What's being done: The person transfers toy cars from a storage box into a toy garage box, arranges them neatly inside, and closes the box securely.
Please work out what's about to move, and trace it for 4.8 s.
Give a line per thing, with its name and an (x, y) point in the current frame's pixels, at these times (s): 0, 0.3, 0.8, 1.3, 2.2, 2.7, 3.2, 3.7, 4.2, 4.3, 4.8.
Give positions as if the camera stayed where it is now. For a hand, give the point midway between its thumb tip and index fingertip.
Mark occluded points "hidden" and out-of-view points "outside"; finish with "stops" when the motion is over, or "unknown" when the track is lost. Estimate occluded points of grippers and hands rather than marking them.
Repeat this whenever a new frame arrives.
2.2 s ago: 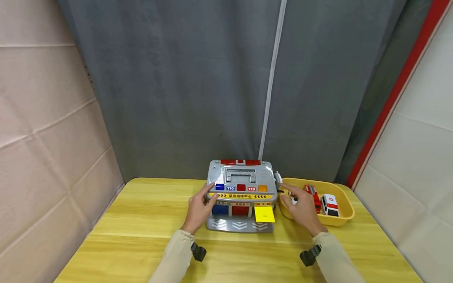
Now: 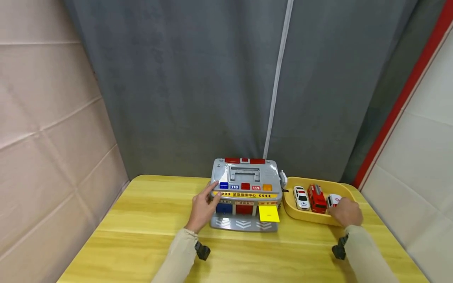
white toy ambulance: (333, 201) (333, 201) (332, 199) (333, 196) (333, 195) (329, 196) (323, 198) (317, 206) (307, 217) (305, 217) (295, 226)
right hand: (339, 211) (340, 210) (338, 208) (339, 203) (340, 198) (335, 198) (329, 199) (322, 207) (311, 216) (309, 217) (298, 223)

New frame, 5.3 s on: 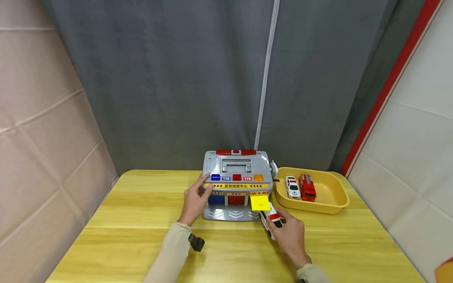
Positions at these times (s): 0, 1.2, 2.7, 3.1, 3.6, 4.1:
white toy ambulance: (272, 219) (260, 217) (258, 213) hidden hidden hidden
right hand: (272, 216) (260, 215) (259, 222) (256, 223) (263, 222) (273, 207)

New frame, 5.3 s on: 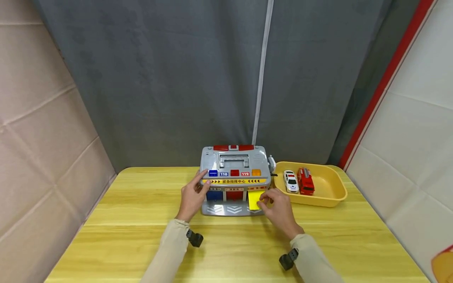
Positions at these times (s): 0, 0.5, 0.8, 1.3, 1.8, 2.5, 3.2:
right hand: (260, 203) (263, 190) (260, 186) (258, 185) (259, 184) (258, 184) (237, 182)

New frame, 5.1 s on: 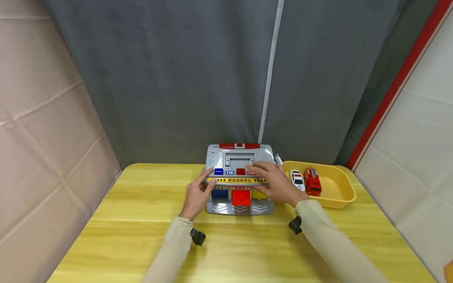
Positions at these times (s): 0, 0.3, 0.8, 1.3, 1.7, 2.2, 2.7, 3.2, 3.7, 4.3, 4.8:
red toy fire truck: (312, 182) (312, 182) (312, 182) (311, 181) (311, 180) (310, 180) (312, 176) (313, 176) (311, 180) (306, 188) (296, 197)
right hand: (251, 179) (275, 170) (310, 174) (314, 184) (311, 184) (312, 184) (314, 178) (314, 178) (314, 182) (311, 192) (300, 205)

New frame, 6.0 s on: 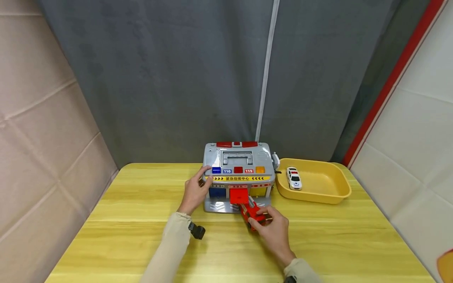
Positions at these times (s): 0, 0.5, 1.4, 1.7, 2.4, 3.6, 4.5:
red toy fire truck: (253, 213) (244, 209) (240, 206) (239, 206) hidden hidden hidden
right hand: (253, 218) (241, 209) (242, 213) (240, 215) (239, 219) (251, 198) (244, 190)

